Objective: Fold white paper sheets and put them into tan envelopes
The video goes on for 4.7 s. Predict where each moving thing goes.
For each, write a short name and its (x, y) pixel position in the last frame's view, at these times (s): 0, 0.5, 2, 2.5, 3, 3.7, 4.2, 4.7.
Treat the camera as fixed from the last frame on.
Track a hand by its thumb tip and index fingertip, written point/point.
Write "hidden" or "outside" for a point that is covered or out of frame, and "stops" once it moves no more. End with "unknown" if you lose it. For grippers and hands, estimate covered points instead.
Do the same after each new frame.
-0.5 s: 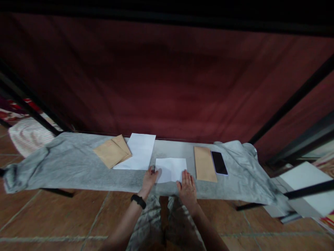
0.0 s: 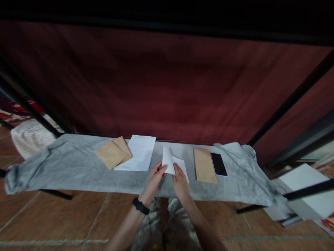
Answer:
folded white paper sheet: (173, 164) (174, 168) (172, 173) stops
left hand: (164, 166)/(165, 163) (163, 174)/(159, 163) (165, 178)/(162, 169) (166, 176)/(163, 168) (174, 171)/(172, 163) stops
right hand: (175, 174)/(175, 164) (178, 173)/(173, 175) (179, 175)/(181, 168) (177, 171)/(179, 163) (178, 171)/(179, 163) (174, 169)/(175, 162) unknown

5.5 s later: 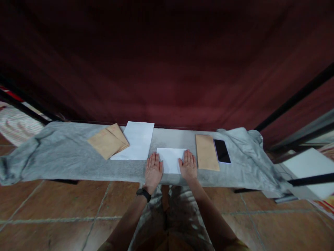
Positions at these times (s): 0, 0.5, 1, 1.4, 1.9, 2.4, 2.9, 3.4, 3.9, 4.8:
left hand: (162, 164)/(160, 155) (172, 170)/(171, 160) (170, 173)/(169, 162) (170, 175)/(168, 163) (170, 175)/(168, 163) (176, 161)/(175, 153) (169, 159)/(171, 150) (167, 158)/(165, 148) (162, 161)/(159, 151) (169, 159)/(168, 150)
right hand: (181, 160)/(186, 152) (178, 160)/(182, 152) (175, 168)/(178, 159) (180, 171)/(185, 161) (175, 164)/(176, 154) (177, 164)/(176, 155) (173, 158)/(173, 150) (176, 157)/(179, 149) (180, 160)/(185, 151) (179, 157)/(183, 150)

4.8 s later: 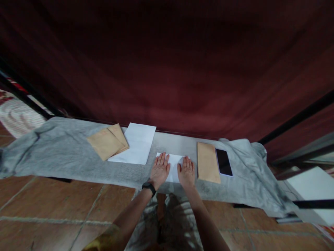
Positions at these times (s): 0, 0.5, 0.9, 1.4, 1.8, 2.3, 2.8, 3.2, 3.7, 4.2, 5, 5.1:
left hand: (169, 165)/(168, 156) (168, 165)/(169, 156) (169, 166)/(167, 156) (169, 166)/(168, 156) (169, 166)/(168, 157) (166, 170)/(162, 159) (176, 176)/(175, 165) (169, 174)/(169, 164) (171, 172)/(172, 163) (170, 168)/(172, 159) unknown
right hand: (180, 165)/(184, 157) (174, 164)/(176, 156) (179, 167)/(182, 159) (182, 177)/(188, 167) (177, 177)/(178, 168) (178, 180)/(183, 169) (179, 180)/(184, 170) (178, 173)/(180, 163) (175, 169)/(176, 160) (174, 166)/(174, 158) (178, 167)/(183, 158) (179, 167)/(184, 158)

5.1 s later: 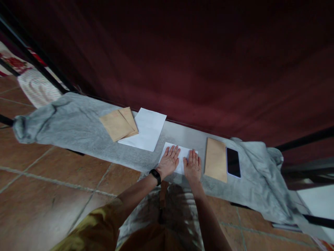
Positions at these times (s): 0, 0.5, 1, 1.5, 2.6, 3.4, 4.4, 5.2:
left hand: (178, 159)/(180, 150) (180, 159)/(180, 150) (175, 154)/(174, 145) (172, 154)/(172, 144) (166, 159)/(164, 149) (170, 170)/(169, 158) (184, 153)/(186, 147) (185, 148)/(184, 148)
right hand: (186, 160)/(191, 151) (187, 161)/(193, 153) (187, 161)/(193, 153) (176, 155)/(179, 148) (189, 165)/(196, 157) (185, 174)/(191, 164) (187, 174)/(193, 165) (197, 170)/(202, 161)

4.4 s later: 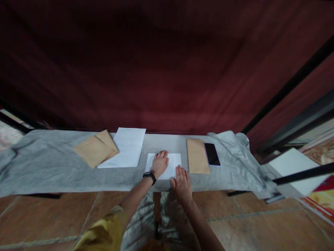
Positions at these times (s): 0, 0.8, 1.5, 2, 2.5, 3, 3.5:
folded white paper sheet: (163, 166) (166, 164) (160, 175) (161, 166) stops
left hand: (168, 159)/(169, 153) (165, 154)/(165, 154) (147, 183)/(153, 179) (150, 171)/(150, 172) (156, 172)/(157, 162) (157, 169)/(155, 160) (154, 170)/(150, 161)
right hand: (173, 179)/(177, 168) (180, 171)/(184, 162) (175, 189)/(168, 179) (172, 168)/(174, 160) (163, 170)/(162, 162) (165, 167)/(168, 158) (170, 167)/(174, 158)

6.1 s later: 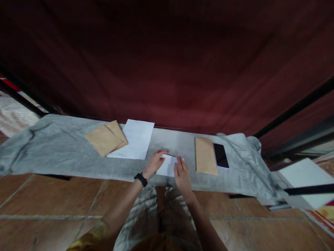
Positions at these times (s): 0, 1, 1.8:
left hand: (163, 159)/(168, 155) (168, 166)/(164, 155) (164, 169)/(162, 158)

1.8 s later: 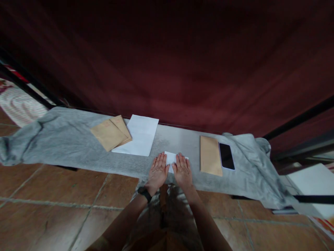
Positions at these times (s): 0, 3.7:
tan envelope: (108, 135) (166, 176)
left hand: (168, 166)/(166, 155) (169, 185)/(177, 166)
right hand: (174, 166)/(177, 157) (185, 173)/(182, 169)

